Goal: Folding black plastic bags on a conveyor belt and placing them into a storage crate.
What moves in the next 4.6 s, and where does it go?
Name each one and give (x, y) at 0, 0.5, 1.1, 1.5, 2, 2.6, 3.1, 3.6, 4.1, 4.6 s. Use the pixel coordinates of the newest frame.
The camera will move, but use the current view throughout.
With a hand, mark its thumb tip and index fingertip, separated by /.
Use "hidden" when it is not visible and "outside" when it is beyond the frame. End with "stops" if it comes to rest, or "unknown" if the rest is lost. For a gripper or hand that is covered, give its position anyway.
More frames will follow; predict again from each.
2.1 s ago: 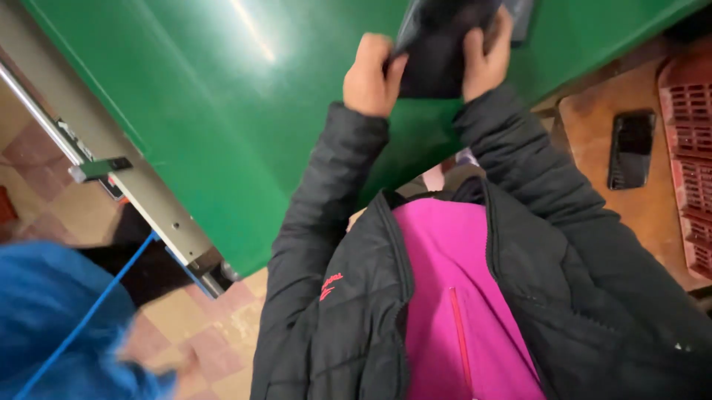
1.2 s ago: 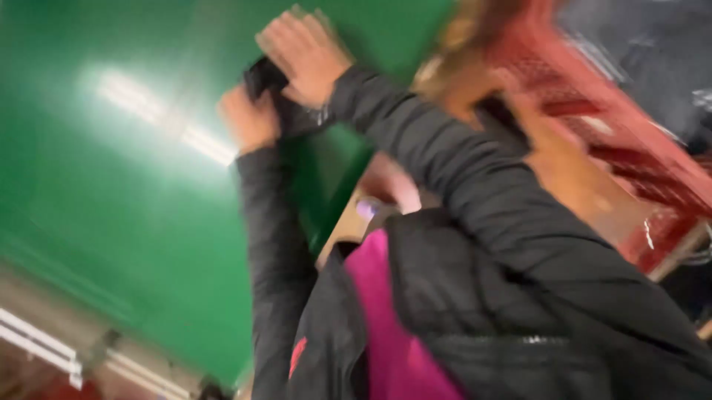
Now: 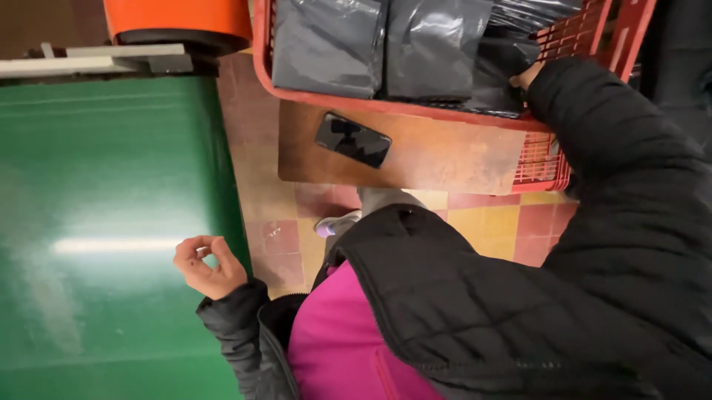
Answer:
black plastic bag: hidden hidden hidden (164, 193) (171, 193) (126, 271) (141, 199) (135, 216) (122, 246) (163, 221)
left hand: (217, 239)/(203, 240) (221, 269)/(231, 278) (256, 308)/(246, 321) (265, 246)/(222, 238) (275, 241)/(228, 234) (106, 307)/(112, 302) (87, 227)/(87, 232) (112, 245)/(131, 211) (159, 278)/(125, 279) (185, 240)/(198, 234)

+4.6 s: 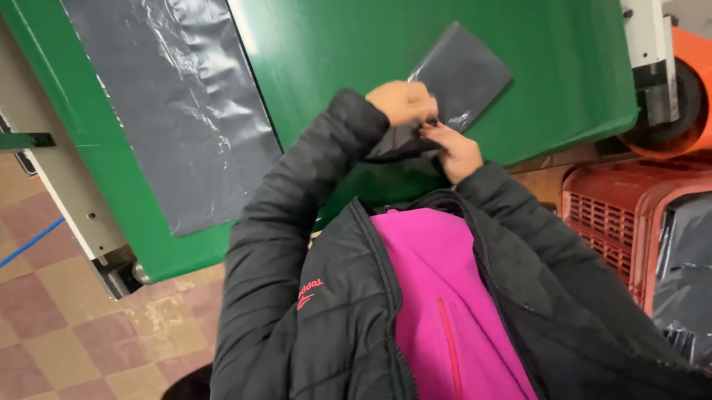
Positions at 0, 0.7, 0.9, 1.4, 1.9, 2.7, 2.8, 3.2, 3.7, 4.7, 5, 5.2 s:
black plastic bag: (451, 89) (456, 109) (456, 109) (456, 109) (456, 109) (456, 109) (456, 109) (456, 109) (456, 109) hidden hidden hidden
black plastic bag: (176, 106) (176, 106) (218, 156) (248, 128) (304, 114) (281, 130) (281, 126) (279, 123) (327, 110) (421, 80) (415, 92) (379, 82)
left hand: (422, 112)/(421, 118) (320, 185)/(295, 155) (256, 232)/(224, 202) (211, 247)/(209, 240) (190, 78)/(182, 73) (164, 114)/(213, 99) (157, 124)/(203, 105) (222, 182)/(197, 161) (271, 103)/(281, 127) (425, 52)/(409, 42) (430, 71)/(413, 47) (405, 73)/(395, 64)
right hand: (438, 143)/(428, 131) (386, 167)/(386, 142) (276, 194)/(264, 167) (299, 219)/(293, 214) (315, 60)/(320, 53) (271, 108)/(262, 104) (285, 137)/(273, 137) (308, 151)/(300, 149) (321, 162)/(318, 152) (462, 66)/(483, 65) (453, 84)/(484, 68) (438, 83)/(471, 47)

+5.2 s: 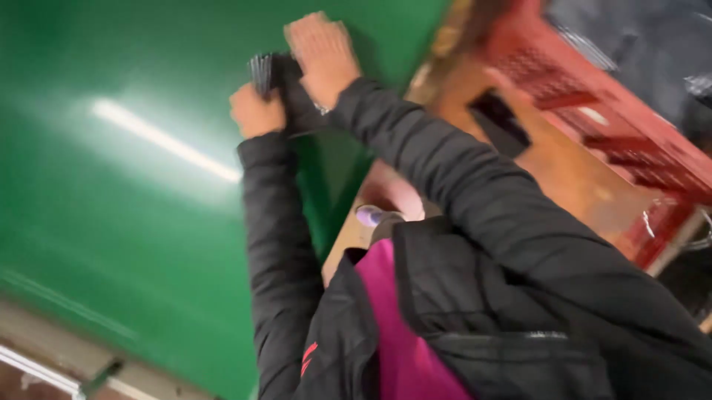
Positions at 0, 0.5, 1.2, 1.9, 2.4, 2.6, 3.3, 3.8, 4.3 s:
black plastic bag: (291, 94) (492, 76) (603, 96) hidden hidden hidden hidden hidden hidden
black plastic bag: hidden hidden hidden hidden hidden outside outside (188, 93) (80, 196)
left hand: (281, 89)/(268, 89) (389, 154)/(385, 136) (362, 188)/(346, 173) (329, 229)/(309, 220) (271, 219)/(280, 219) (282, 207)/(289, 207) (332, 172)/(297, 142) (328, 163)/(310, 155) (234, 237)/(236, 226)
right hand: (306, 76)/(295, 23) (542, 90)/(549, 66) (609, 115)/(607, 115) (600, 103)/(605, 88) unknown

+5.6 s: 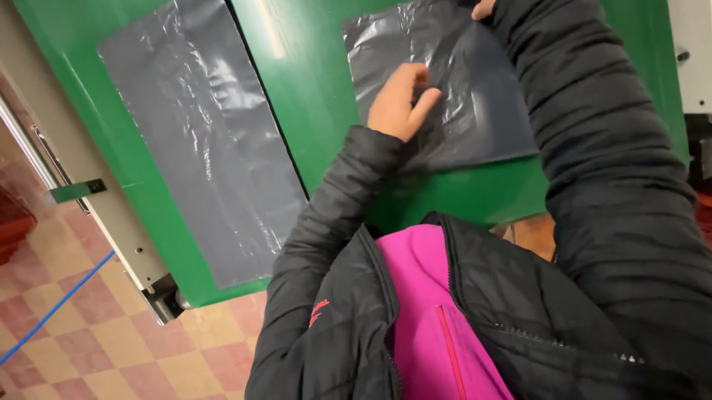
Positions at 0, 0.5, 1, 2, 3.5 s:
black plastic bag: (451, 89) (445, 84) (464, 95) (501, 140) (501, 140)
black plastic bag: (202, 139) (202, 139) (202, 139) (279, 169) (341, 120)
left hand: (428, 87)/(416, 67) (334, 70)/(375, 61) (409, 142)/(405, 137) (318, 270)/(290, 244) (218, 103)/(202, 98)

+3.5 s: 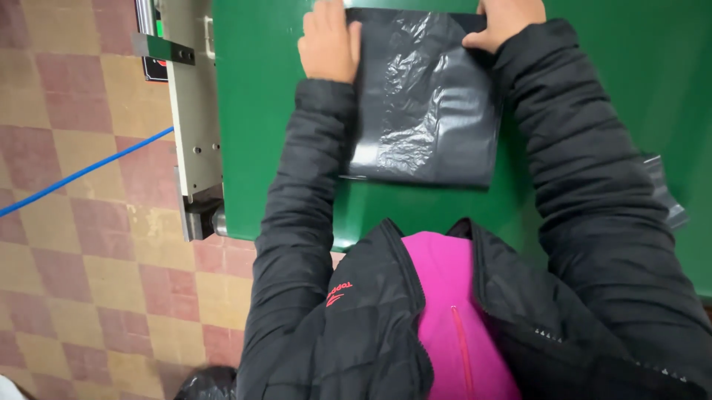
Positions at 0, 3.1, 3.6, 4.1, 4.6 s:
black plastic bag: (423, 98) (621, 165) (668, 308) hidden hidden
left hand: (362, 28)/(347, 12) (684, 177)/outside (637, 185)/(654, 189) (562, 177)/(542, 180) (529, 180)/(516, 181)
right hand: (466, 39)/(484, 13) (663, 171)/(691, 160) (659, 311)/(665, 311) (683, 264)/(684, 261) (671, 182)/(684, 176)

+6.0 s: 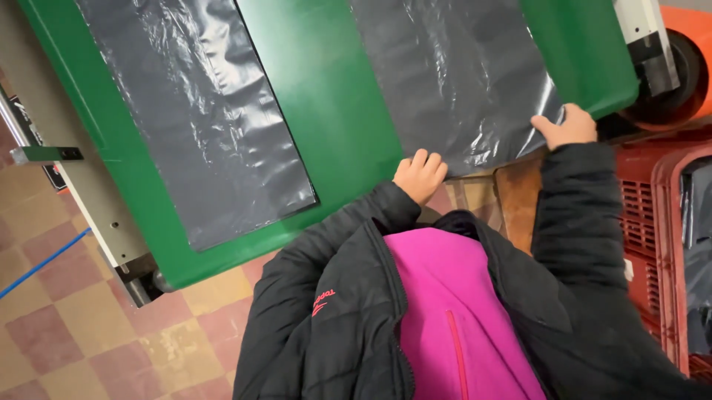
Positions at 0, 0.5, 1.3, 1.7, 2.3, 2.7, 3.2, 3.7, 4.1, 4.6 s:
black plastic bag: (456, 78) (433, 78) (421, 67) (420, 62) (421, 65) (426, 71) (417, 68) (422, 67) (418, 81) (427, 61)
black plastic bag: (200, 111) (200, 111) (200, 111) (200, 111) (200, 111) (200, 111) (200, 111) (200, 111) (200, 111) (251, 151)
left hand: (436, 173)/(439, 162) (361, 80)/(355, 80) (353, 7)/outside (377, 41)/(399, 37) (370, 64)/(351, 39) (415, 109)/(400, 63) (381, 131)/(378, 125) (382, 47)/(386, 81) (384, 66)/(370, 68) (305, 209)/(279, 173)
right hand: (535, 118)/(563, 104) (553, 46)/(536, 63) unknown

